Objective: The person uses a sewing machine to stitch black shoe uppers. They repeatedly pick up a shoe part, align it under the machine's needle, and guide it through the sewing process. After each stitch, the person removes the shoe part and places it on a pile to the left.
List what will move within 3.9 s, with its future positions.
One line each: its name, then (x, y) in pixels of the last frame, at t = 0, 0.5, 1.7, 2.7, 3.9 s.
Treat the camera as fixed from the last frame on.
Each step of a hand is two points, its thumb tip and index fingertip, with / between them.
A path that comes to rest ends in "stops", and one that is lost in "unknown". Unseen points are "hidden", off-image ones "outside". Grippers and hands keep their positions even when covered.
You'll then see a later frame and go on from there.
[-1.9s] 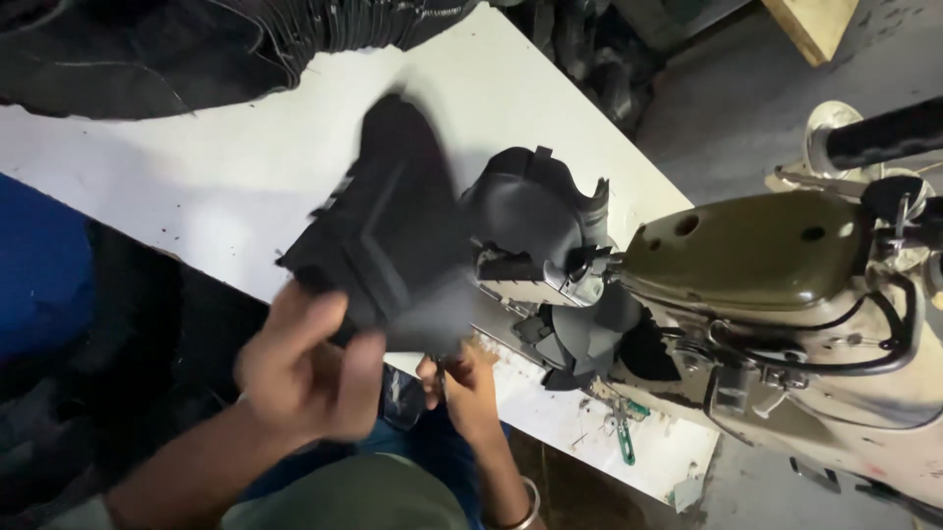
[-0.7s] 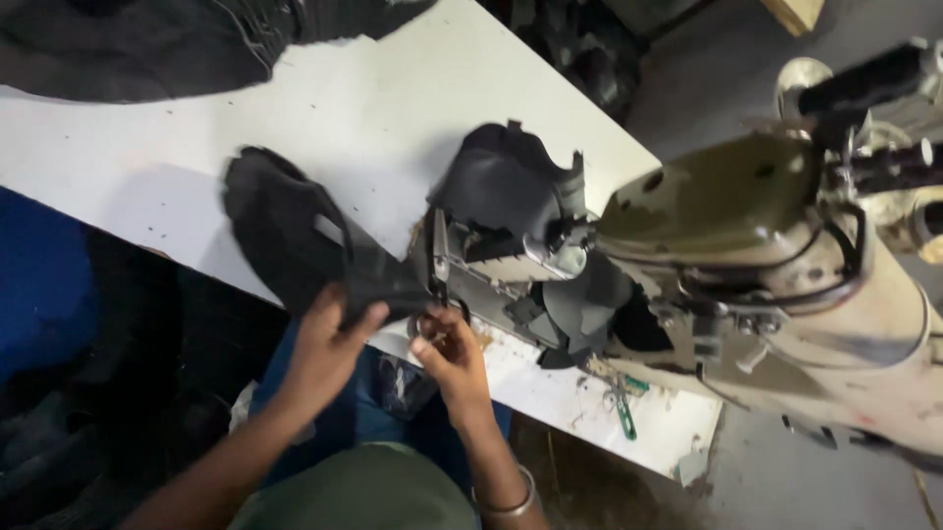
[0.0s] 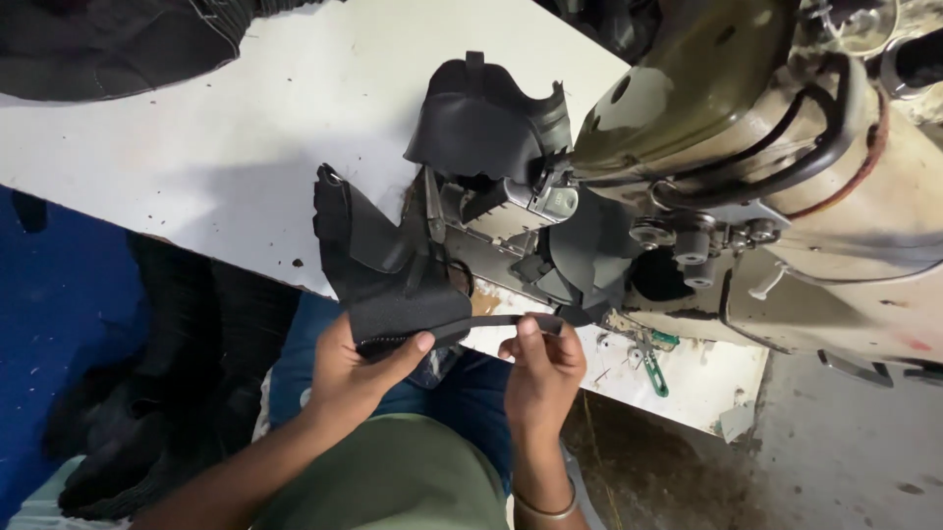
black shoe upper with strap: (383, 272) (375, 278) (384, 246) (368, 255) (364, 237)
gray curved heel patch: hidden hidden (603, 249) (520, 323) (406, 330)
left hand: (425, 341)/(423, 314) (427, 354)/(424, 309) (414, 330)/(406, 294) (403, 320)/(394, 289) (393, 334)/(402, 303)
right hand: (526, 325)/(522, 321) (443, 350)/(453, 326) (555, 228)/(598, 214) (538, 345)/(543, 329) (435, 334)/(476, 337)

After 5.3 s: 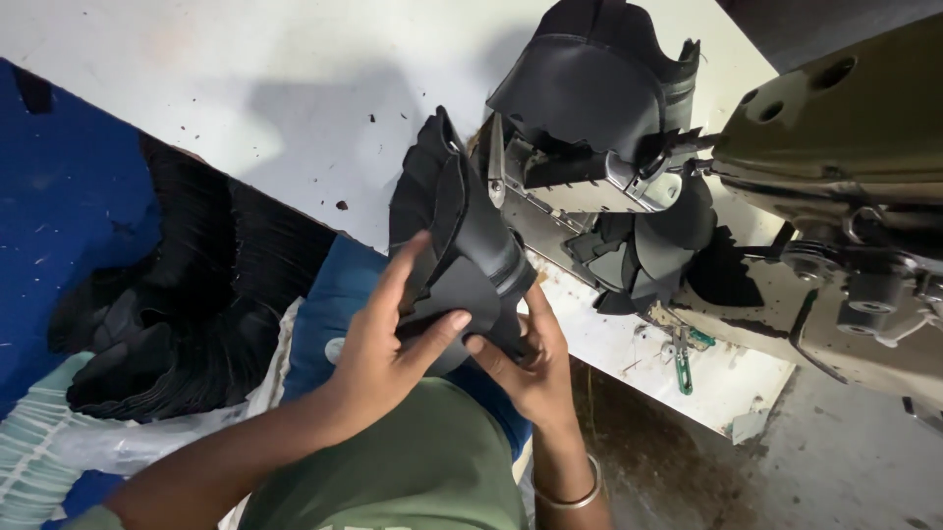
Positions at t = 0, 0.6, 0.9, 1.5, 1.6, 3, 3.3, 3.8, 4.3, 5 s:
black shoe upper with strap: (449, 221) (431, 217) (427, 235) (586, 330) (600, 301) (581, 217) (558, 218) (631, 197) (654, 166) (633, 168)
gray curved heel patch: (474, 294) (464, 277) (460, 288) (606, 304) (628, 274) (597, 201) (566, 197) (625, 176) (641, 155) (615, 157)
left hand: (459, 322)/(433, 258) (454, 331)/(453, 275) (433, 352)/(440, 284) (553, 361)/(606, 292) (586, 328)/(645, 262) (612, 211)/(652, 188) (624, 198)/(643, 182) (650, 210)/(643, 166) (668, 206)/(665, 136) (644, 177)/(681, 114)
right hand: (471, 345)/(509, 266) (469, 349)/(507, 278) (486, 277)/(526, 259) (647, 345)/(644, 323) (667, 315)/(665, 294) (666, 257)/(671, 205) (646, 235)/(649, 222) (679, 147)/(680, 116) (685, 131)/(674, 106) (606, 254)/(617, 271)

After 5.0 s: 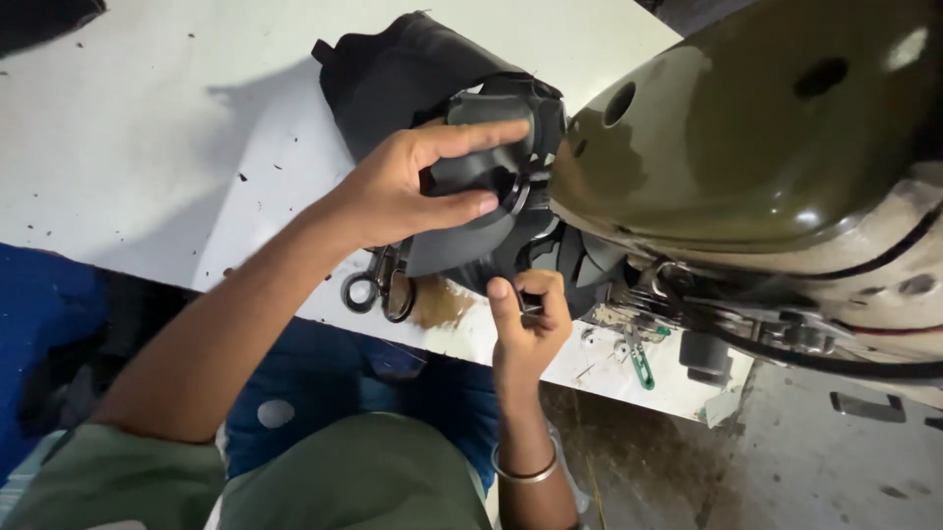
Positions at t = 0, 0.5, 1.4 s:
black shoe upper with strap: (494, 191) (502, 175) (496, 101)
gray curved heel patch: (471, 184) (485, 175) (484, 115)
left hand: (491, 210)/(520, 130) (504, 185)/(508, 92) (522, 133)/(468, 47)
right hand: (494, 283)/(515, 296) (540, 250)/(556, 273) (598, 179)/(638, 159)

